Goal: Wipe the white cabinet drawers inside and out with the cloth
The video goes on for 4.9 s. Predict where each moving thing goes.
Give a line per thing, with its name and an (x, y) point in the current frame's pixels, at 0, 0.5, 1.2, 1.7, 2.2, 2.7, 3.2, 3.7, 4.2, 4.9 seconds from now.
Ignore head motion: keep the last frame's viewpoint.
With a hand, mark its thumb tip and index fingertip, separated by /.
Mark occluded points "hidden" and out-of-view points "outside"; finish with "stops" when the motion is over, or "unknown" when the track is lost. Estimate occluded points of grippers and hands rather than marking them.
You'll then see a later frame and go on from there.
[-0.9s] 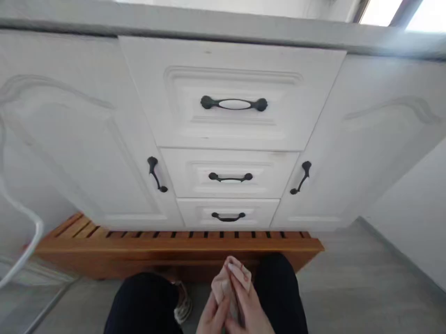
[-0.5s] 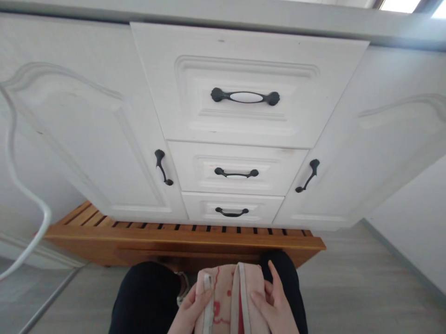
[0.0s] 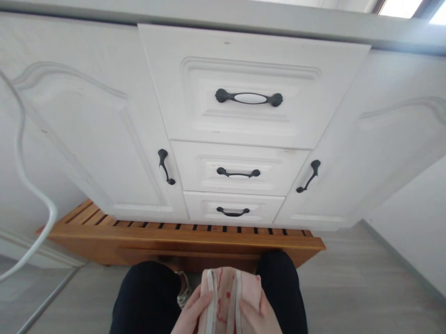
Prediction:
pink patterned cloth: (229, 299) (229, 281) (233, 289) (226, 302) (238, 315) (230, 306) (230, 309) (227, 312) (228, 310) (232, 320)
left hand: (211, 290)/(218, 283) (220, 292)/(221, 271) (228, 303)/(230, 280) (216, 303)/(217, 292) (214, 303)/(223, 288) (218, 300)/(216, 296) (210, 285)/(217, 283) (218, 287)/(214, 292) (215, 295)/(217, 289) outside
right hand: (242, 302)/(242, 282) (226, 302)/(229, 274) (237, 307)/(239, 270) (240, 312)/(246, 308) (260, 296)/(265, 297) (253, 296)/(260, 297) (257, 289)/(250, 292) (246, 295)/(256, 298) (241, 313)/(232, 281) (241, 319)/(237, 325)

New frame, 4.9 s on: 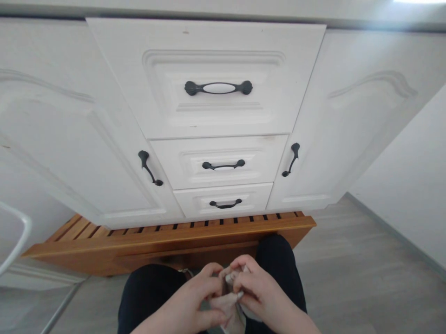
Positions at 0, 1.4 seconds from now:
pink patterned cloth: (229, 299) (221, 272)
left hand: (222, 321)/(219, 315) (218, 261)/(222, 266)

